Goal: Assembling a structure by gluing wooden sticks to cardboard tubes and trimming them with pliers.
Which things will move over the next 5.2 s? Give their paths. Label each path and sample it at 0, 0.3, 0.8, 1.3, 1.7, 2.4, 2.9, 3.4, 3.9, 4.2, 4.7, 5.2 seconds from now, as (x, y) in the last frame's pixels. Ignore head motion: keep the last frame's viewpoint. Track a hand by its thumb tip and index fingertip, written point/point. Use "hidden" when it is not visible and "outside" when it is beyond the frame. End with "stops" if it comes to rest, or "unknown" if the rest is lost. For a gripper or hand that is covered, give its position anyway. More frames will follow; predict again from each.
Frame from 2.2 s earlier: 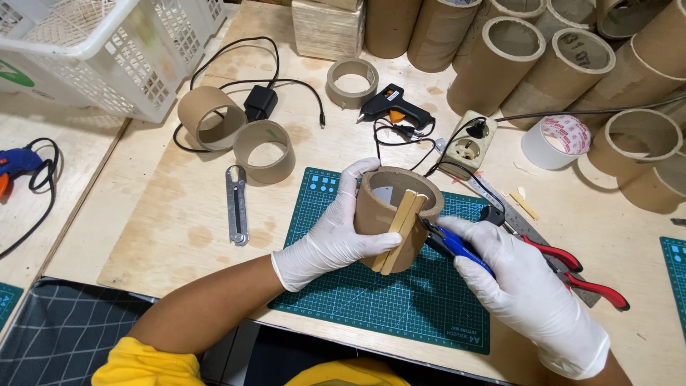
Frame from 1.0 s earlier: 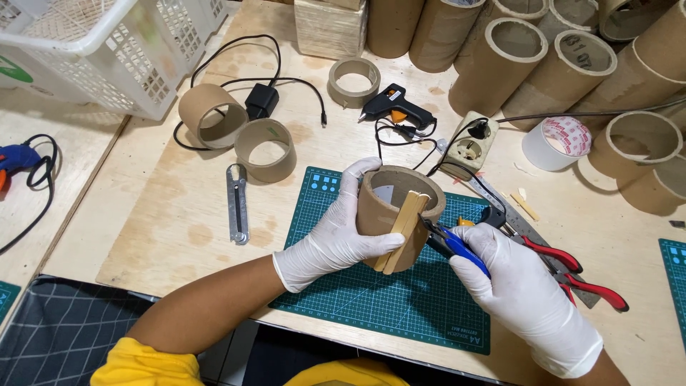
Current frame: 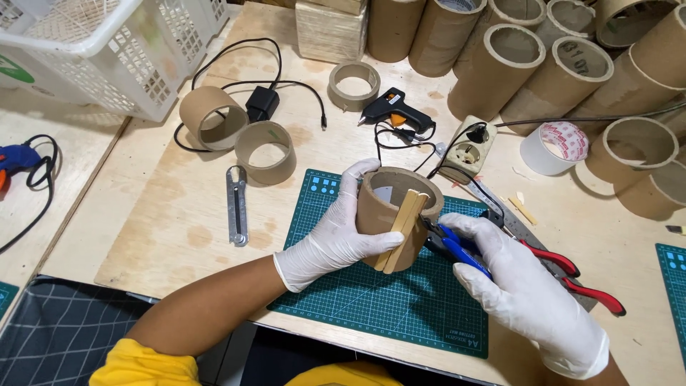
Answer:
cardboard tube with glued sticks: (398, 219) (395, 215) (394, 200) (400, 222) (411, 225) (406, 217) (412, 240) (412, 228) (345, 105) (323, 50) (362, 122) (354, 124)
blue-handled cutting pliers: (454, 246) (461, 239) (449, 224) (461, 242) (493, 292) (481, 301) (501, 223) (515, 230) (607, 225) (564, 214) (561, 212) (541, 201)
left hand: (402, 238)/(377, 163) (399, 235)/(373, 160) (384, 217)/(355, 144) (398, 243)/(389, 169) (405, 272)/(386, 175) (409, 249)/(393, 197) (411, 291)/(404, 175) (409, 276)/(409, 189) (357, 143)/(330, 84) (345, 81)/(308, 39) (363, 158)/(344, 120) (350, 150)/(341, 93)
right hand: (456, 266)/(442, 220) (466, 256)/(454, 211) (460, 243)/(443, 209) (476, 264)/(451, 217) (470, 290)/(472, 257) (452, 289)/(455, 276) (461, 235)/(476, 216) (492, 249)/(492, 213) (599, 237)/(612, 228) (558, 224)/(574, 213) (551, 219)/(569, 207) (545, 209)/(555, 189)

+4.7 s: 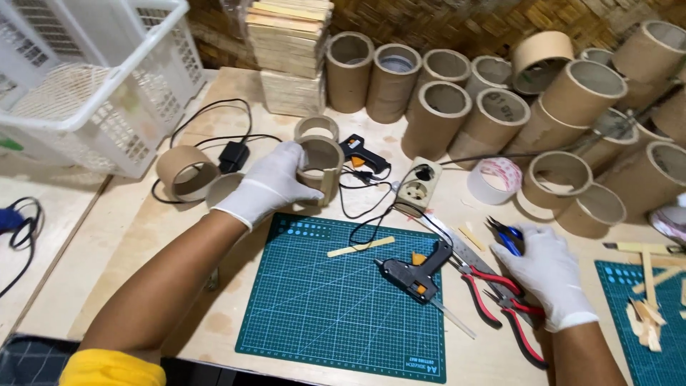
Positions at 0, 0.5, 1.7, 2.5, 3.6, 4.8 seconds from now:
blue-handled cutting pliers: (508, 236) (493, 226) (499, 237) stops
short cardboard ring: (223, 191) hidden (253, 201) (246, 198) (234, 191) (318, 223)
bunch of short wooden stick pieces: (645, 324) (645, 324) (648, 309) hidden (648, 318) (368, 309)
left hand: (319, 200)/(301, 169) (302, 196)/(291, 148) (251, 196)/(254, 176) (252, 197)/(260, 183) (243, 208)/(237, 196) (306, 240)/(311, 220)
right hand: (492, 243)/(509, 231) (488, 235)/(496, 216) (626, 293)/(667, 296) (630, 295)/(648, 314) (632, 272)/(629, 287) (616, 315)/(604, 283)

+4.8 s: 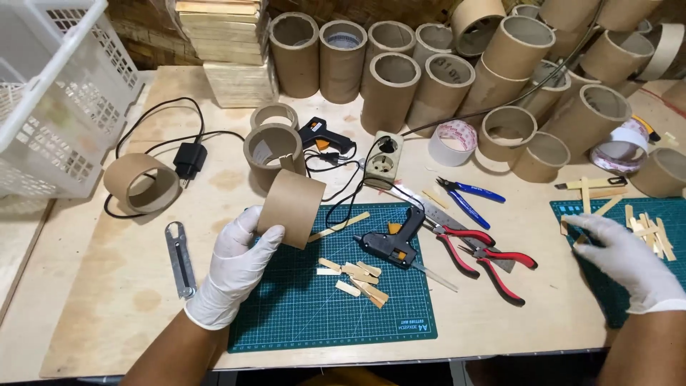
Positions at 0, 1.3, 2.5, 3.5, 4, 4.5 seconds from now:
short cardboard ring: (290, 208) (193, 183) (317, 232) (316, 236) (317, 233) (322, 235)
short wooden stick piece: (565, 226) (572, 219) (352, 240) (342, 261) (358, 246) (347, 246)
left hand: (281, 229)/(284, 209) (184, 207)/(168, 181) (324, 259)/(324, 212) (332, 260)/(321, 217) (323, 254)/(320, 215) (325, 259)/(325, 222)
right hand: (573, 247)/(559, 221) (570, 229)/(570, 224) (367, 236)/(366, 222) (355, 264)/(347, 246) (368, 245)/(364, 238) (360, 266)/(356, 254)

